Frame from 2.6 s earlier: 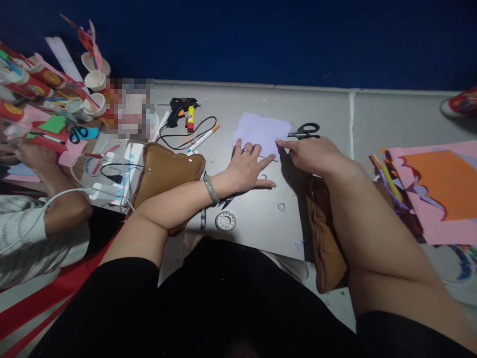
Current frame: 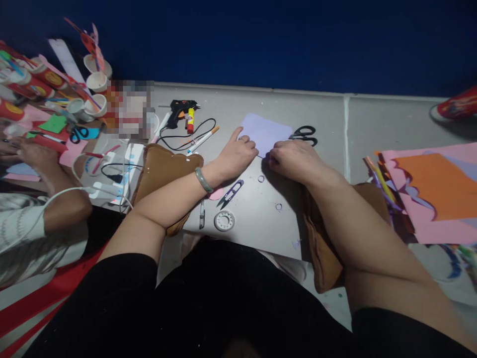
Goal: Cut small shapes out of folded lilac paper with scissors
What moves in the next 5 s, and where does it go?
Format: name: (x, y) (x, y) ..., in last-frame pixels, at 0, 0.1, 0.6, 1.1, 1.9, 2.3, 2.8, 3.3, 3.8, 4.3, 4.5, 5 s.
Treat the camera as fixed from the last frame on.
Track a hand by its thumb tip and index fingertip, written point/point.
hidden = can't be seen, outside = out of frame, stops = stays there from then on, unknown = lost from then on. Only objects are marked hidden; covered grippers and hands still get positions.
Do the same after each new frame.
lilac paper sheet: (265, 133) (267, 133) (264, 139) (266, 141) (260, 126) (254, 104) (275, 95) (266, 93) (260, 88) (253, 72) (249, 69) (240, 66)
black-handled scissors: (301, 134) (301, 134) hidden hidden hidden (291, 139) (293, 139) (287, 137) (295, 135) (300, 139) (295, 142) (286, 142)
left hand: (250, 152)/(251, 157) (252, 152)/(251, 157) (259, 149)/(258, 152) (247, 131)/(248, 136) (255, 129)/(263, 137) (232, 111)/(242, 114) (247, 115)/(235, 133) (253, 124)/(251, 118) (249, 125)/(247, 111) (244, 120)/(240, 101) (242, 117)/(237, 103) (239, 110)/(229, 97)
right hand: (271, 158)/(270, 160) (271, 158)/(270, 159) (267, 147)/(261, 148) (278, 139)/(276, 145) (270, 145)/(268, 151) (275, 135)/(278, 142) (285, 128)/(295, 126) (280, 130)/(281, 132) (298, 143)/(296, 138) (306, 148)/(313, 148) (302, 153)/(308, 150) (290, 150)/(297, 147)

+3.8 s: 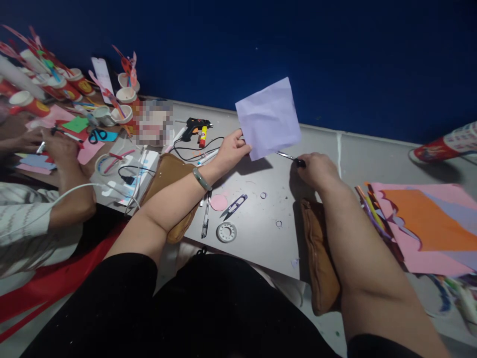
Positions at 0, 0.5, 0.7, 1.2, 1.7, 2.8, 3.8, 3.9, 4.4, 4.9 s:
lilac paper sheet: (269, 118) (264, 106) (262, 103) (254, 100) (254, 98) (268, 114) (261, 114) (260, 121) (269, 127) (269, 122)
black-handled scissors: (294, 160) (299, 164) (294, 166) (287, 165) (274, 166) stops
left hand: (257, 146)/(256, 135) (253, 141)/(250, 126) (252, 139)/(248, 127) (250, 133)/(242, 122) (250, 129)/(239, 114) (257, 142)/(250, 121) (261, 140)/(250, 120) (262, 143)/(252, 122) (268, 151)/(258, 132) (258, 143)/(253, 130)
right hand: (297, 167)/(295, 163) (304, 173)/(310, 173) (301, 176)/(306, 174) (290, 172)/(296, 170) (266, 178)/(271, 178) (259, 178)/(270, 180) (259, 174)/(273, 180) (260, 174)/(271, 180) (263, 174)/(270, 181) (260, 176)/(275, 179)

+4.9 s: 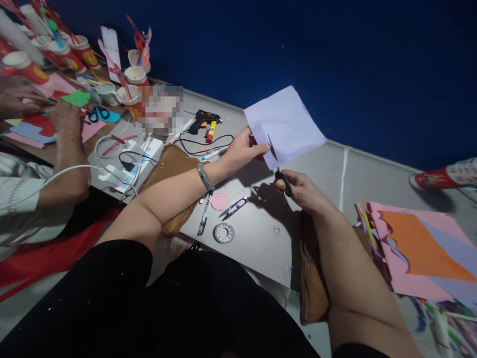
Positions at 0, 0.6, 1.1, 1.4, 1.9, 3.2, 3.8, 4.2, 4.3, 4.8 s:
lilac paper sheet: (285, 126) (291, 130) (288, 132) (286, 133) (290, 131) (289, 144) (283, 131) (258, 137) (262, 138) (261, 151)
black-handled scissors: (279, 170) (279, 171) (279, 170) (279, 170) (278, 171) (279, 171) (277, 170) (289, 172) (290, 172) (286, 177)
left hand: (270, 146)/(267, 132) (272, 146)/(270, 129) (272, 144)/(271, 128) (268, 144)/(270, 126) (271, 143)/(270, 124) (272, 150)/(272, 133) (267, 137)/(264, 134) (262, 135)/(259, 134) (264, 137)/(262, 136) (267, 143)/(261, 143)
right hand: (268, 180)/(281, 185) (275, 183)/(274, 186) (275, 181)/(276, 190) (274, 180)/(279, 189) (272, 180)/(274, 190) (270, 178)/(282, 192) (271, 180)/(276, 190) (278, 185)/(293, 186) stops

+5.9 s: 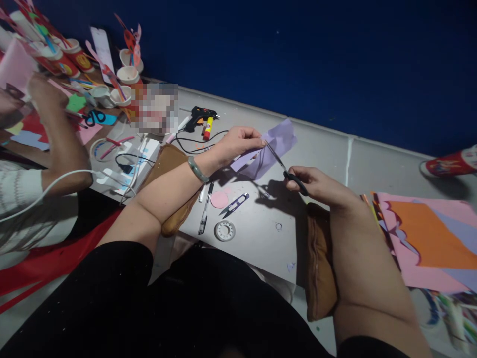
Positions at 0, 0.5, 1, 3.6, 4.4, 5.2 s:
lilac paper sheet: (266, 151) (263, 143) (269, 147) (297, 187) stops
black-handled scissors: (286, 172) (287, 174) hidden (282, 170) (272, 173) (321, 146)
lilac paper strip: hidden hidden hidden (219, 114) (276, 137) (284, 158)
left hand: (267, 141)/(259, 143) (257, 133)/(251, 137) (262, 134)/(251, 136) (233, 87)/(226, 101) (261, 134)/(255, 137) (272, 151)/(265, 153)

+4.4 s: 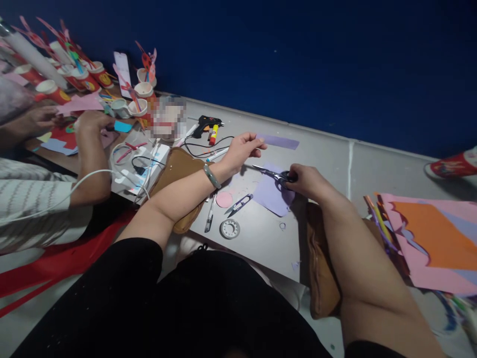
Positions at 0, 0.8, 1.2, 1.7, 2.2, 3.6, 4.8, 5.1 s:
black-handled scissors: (276, 176) (319, 149) (324, 150) (318, 149) (313, 148) (311, 151) (301, 155) (308, 152)
lilac paper strip: (277, 141) (285, 160) (288, 158) (283, 153) (234, 99) (275, 153) (279, 171) (278, 173)
left hand: (264, 138)/(258, 141) (274, 153)/(268, 155) (273, 161)/(271, 160) (283, 161)/(274, 166) (237, 101)/(232, 113) (278, 134)/(266, 141) (282, 170)/(280, 169) (282, 174)/(277, 175)
right hand: (286, 184)/(291, 180) (298, 156)/(299, 161) (302, 157)/(308, 158) (295, 157)/(298, 160) (294, 155)/(298, 158) (290, 159)/(297, 165) (284, 167)/(296, 170) (289, 159)/(300, 164)

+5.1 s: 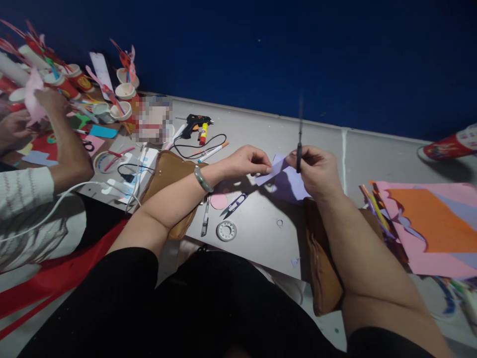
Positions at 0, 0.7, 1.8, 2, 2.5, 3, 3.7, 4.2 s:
black-handled scissors: (300, 146) (276, 159) stops
lilac paper strip: (271, 170) (260, 121) (259, 122) (259, 122) (259, 121) (258, 121) (256, 120) (261, 125)
left hand: (275, 171)/(269, 172) (273, 123)/(255, 131) (267, 127)/(255, 129) (267, 126)/(255, 130) (267, 126)/(255, 129) (266, 123)/(254, 131) (263, 118)/(251, 133) (265, 125)/(256, 137)
right hand: (281, 155)/(292, 159) (264, 179)/(266, 175) (262, 177)/(273, 180) stops

